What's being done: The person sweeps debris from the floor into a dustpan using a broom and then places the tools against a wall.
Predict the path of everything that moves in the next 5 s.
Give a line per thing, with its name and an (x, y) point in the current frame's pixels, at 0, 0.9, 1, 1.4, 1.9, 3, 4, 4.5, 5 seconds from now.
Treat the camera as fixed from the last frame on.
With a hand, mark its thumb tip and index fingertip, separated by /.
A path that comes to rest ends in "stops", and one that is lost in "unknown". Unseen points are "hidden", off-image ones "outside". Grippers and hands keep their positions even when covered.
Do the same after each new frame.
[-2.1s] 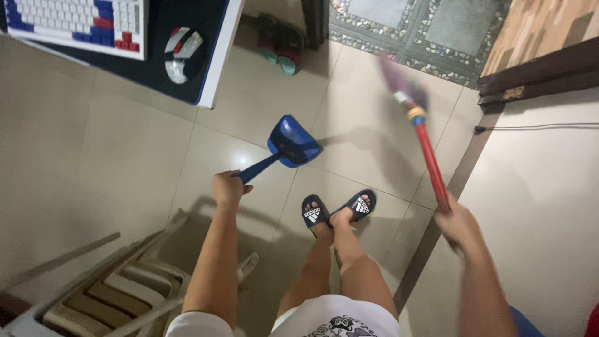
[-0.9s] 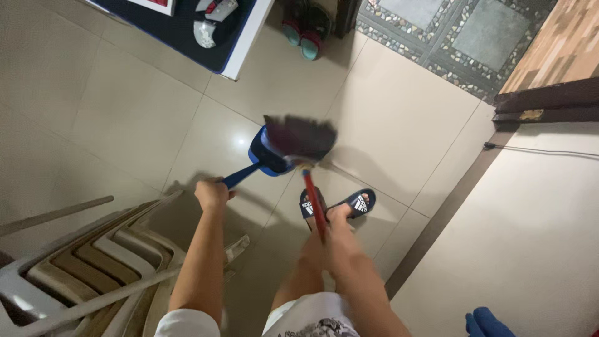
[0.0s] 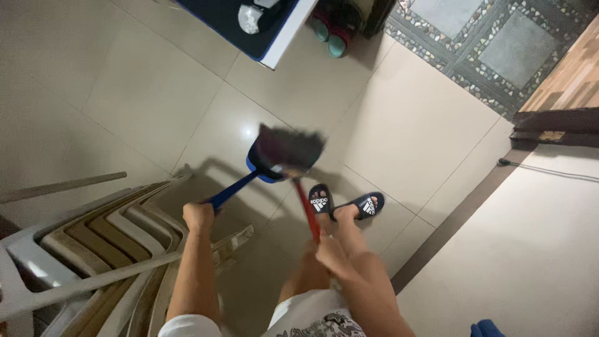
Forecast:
blue long-handled dustpan: (261, 168) (336, 109) (344, 109) (384, 102) (487, 10) outside outside outside outside
red-handled broom: (297, 183) (344, 196) (315, 211) (289, 216) (486, 95) outside outside outside outside
left hand: (208, 205)/(208, 208) (270, 179)/(272, 172) (275, 175)/(277, 169) (303, 165)/(306, 159) (383, 113)/(381, 105) outside outside outside outside
right hand: (323, 242)/(326, 232) (390, 279)/(398, 285) (366, 284)/(376, 293) (314, 231)/(316, 238) (514, 149)/(509, 150) outside outside/(598, 41) outside outside

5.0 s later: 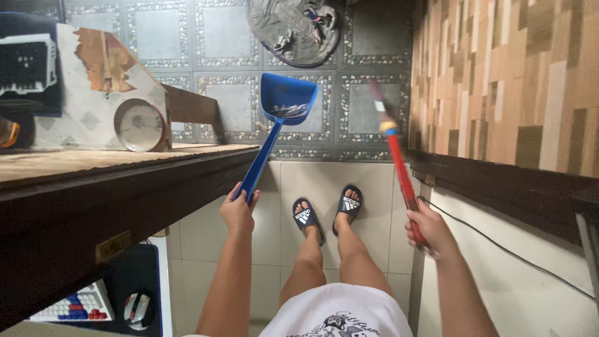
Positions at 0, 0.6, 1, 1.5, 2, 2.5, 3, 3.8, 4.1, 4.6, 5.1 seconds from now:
blue long-handled dustpan: (283, 112) (266, 92) (263, 74) (269, 84) (259, 57) (222, 30) (216, 1) (209, 28) (208, 33) (203, 26) (213, 30)
red-handled broom: (391, 137) (290, 134) (401, 123) (356, 97) (394, 5) (258, 88) (282, 61) outside outside outside outside
left hand: (243, 190)/(242, 182) (236, 183)/(234, 175) (234, 180)/(232, 171) (243, 176)/(241, 169) (231, 148)/(230, 143) (206, 132)/(206, 128) (211, 114)/(210, 111) (235, 117)/(231, 116) (227, 112)/(225, 110) (227, 103)/(225, 102) (240, 108)/(238, 107)
right hand: (405, 209)/(401, 199) (326, 163)/(325, 167) (408, 182)/(406, 175) (405, 169)/(397, 156) (394, 61)/(394, 62) (295, 126)/(292, 130) (313, 83)/(320, 87) outside outside outside outside

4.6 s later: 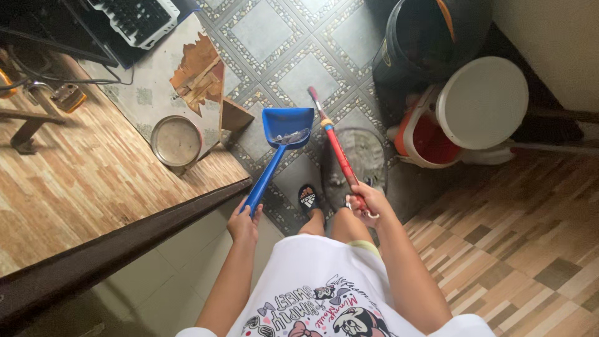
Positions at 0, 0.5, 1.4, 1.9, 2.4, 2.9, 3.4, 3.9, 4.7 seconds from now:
blue long-handled dustpan: (285, 139) (290, 138) (330, 148) (347, 123) (453, 10) (495, 13) outside outside outside
red-handled broom: (330, 132) (373, 128) (378, 118) (418, 118) (423, 122) (430, 111) (436, 107) (423, 49) (449, 78)
left hand: (248, 206)/(248, 199) (254, 210)/(254, 203) (316, 186)/(322, 188) (342, 184)/(353, 185) (465, 163)/(454, 161) (504, 154)/(492, 149) (485, 130)/(476, 127) (469, 116)/(454, 104) (501, 149)/(467, 125)
right hand: (355, 186)/(352, 185) (366, 156)/(368, 162) (403, 169)/(405, 175) (445, 159)/(446, 165) (442, 147)/(448, 153) (449, 145)/(447, 153) (436, 114)/(443, 120) (430, 75)/(436, 79) (440, 73)/(446, 75)

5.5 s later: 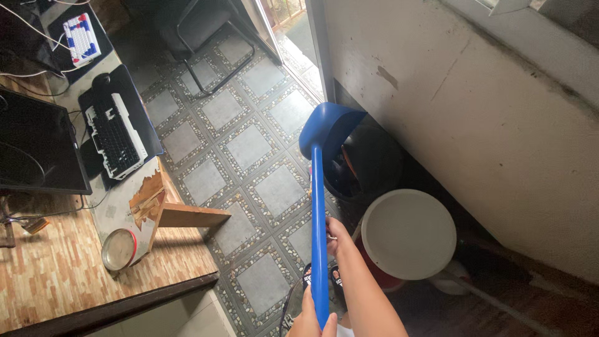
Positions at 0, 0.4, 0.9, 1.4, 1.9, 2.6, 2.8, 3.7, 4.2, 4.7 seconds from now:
blue long-handled dustpan: (322, 140) (319, 141) (309, 149) (235, 230) (214, 316) (219, 328) (218, 322) (228, 318) (234, 300) (230, 296)
red-handled broom: (328, 227) (323, 220) (320, 219) (288, 236) (203, 271) (172, 290) (189, 272) outside (198, 325) (188, 314)
left hand: (330, 316)/(305, 284) (325, 318)/(303, 283) (322, 313)/(308, 289) (223, 325)/(239, 320) outside outside outside outside outside outside
right hand: (319, 215)/(321, 222) (318, 220)/(319, 224) (320, 226)/(324, 233) (317, 258)/(317, 261) (233, 316)/(233, 315) (218, 311)/(217, 312) (220, 287)/(221, 289) outside (223, 331)/(228, 332) (219, 322)/(222, 325)

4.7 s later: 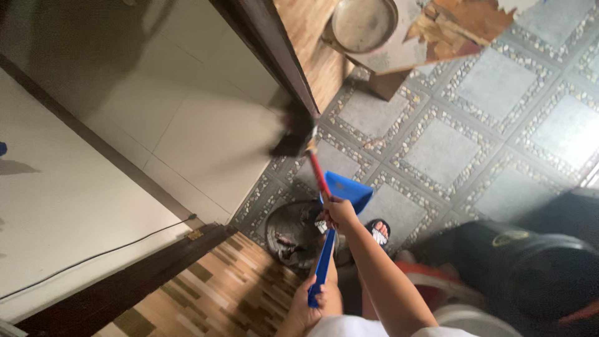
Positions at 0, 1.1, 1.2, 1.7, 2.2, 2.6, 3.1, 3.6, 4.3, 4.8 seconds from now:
blue long-handled dustpan: (347, 195) (348, 202) (350, 202) (351, 182) (360, 177) (365, 177) (408, 169) (491, 143) (565, 106) (583, 82)
red-handled broom: (313, 157) (413, 167) (435, 168) (437, 180) (461, 177) (483, 205) (504, 203) outside outside outside
left hand: (315, 276)/(324, 280) (313, 261)/(325, 267) (312, 257)/(325, 263) (309, 237)/(322, 244) (311, 228)/(323, 235) (310, 225)/(322, 233) (345, 211)/(357, 222) (419, 185)/(429, 196) (484, 125)/(489, 141) (505, 86)/(509, 104)
right hand: (323, 203)/(322, 209) (431, 215)/(429, 216) (444, 221)/(443, 219) (459, 238)/(453, 234) (481, 276)/(478, 268) (501, 252)/(501, 254) (546, 300)/(540, 283) outside (542, 228)/(554, 239) (565, 220)/(576, 226)

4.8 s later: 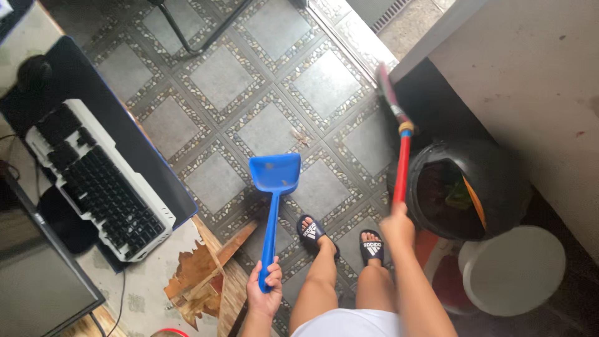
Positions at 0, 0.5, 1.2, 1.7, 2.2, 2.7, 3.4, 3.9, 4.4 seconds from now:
blue long-handled dustpan: (275, 184) (275, 185) (262, 198) (262, 198) (272, 186) (275, 187) (247, 184) (256, 165) (257, 147)
red-handled broom: (405, 138) (389, 151) (328, 174) (228, 163) (225, 188) (231, 165) (204, 135) (283, 98) (248, 22)
left hand: (259, 262)/(275, 258) (255, 263)/(272, 259) (252, 270)/(264, 268) (257, 276)/(269, 273) (282, 277)/(295, 270) (286, 264)/(298, 256) (268, 262)/(279, 251) (266, 246)/(279, 237) (275, 228)/(287, 217)
right hand: (388, 219)/(397, 206) (376, 210)/(380, 206) (328, 221)/(329, 220) (278, 248)/(275, 224) (259, 200)/(264, 203) (299, 217)/(295, 204) (243, 134)/(243, 134) (323, 130)/(325, 135) (291, 50)/(290, 54)

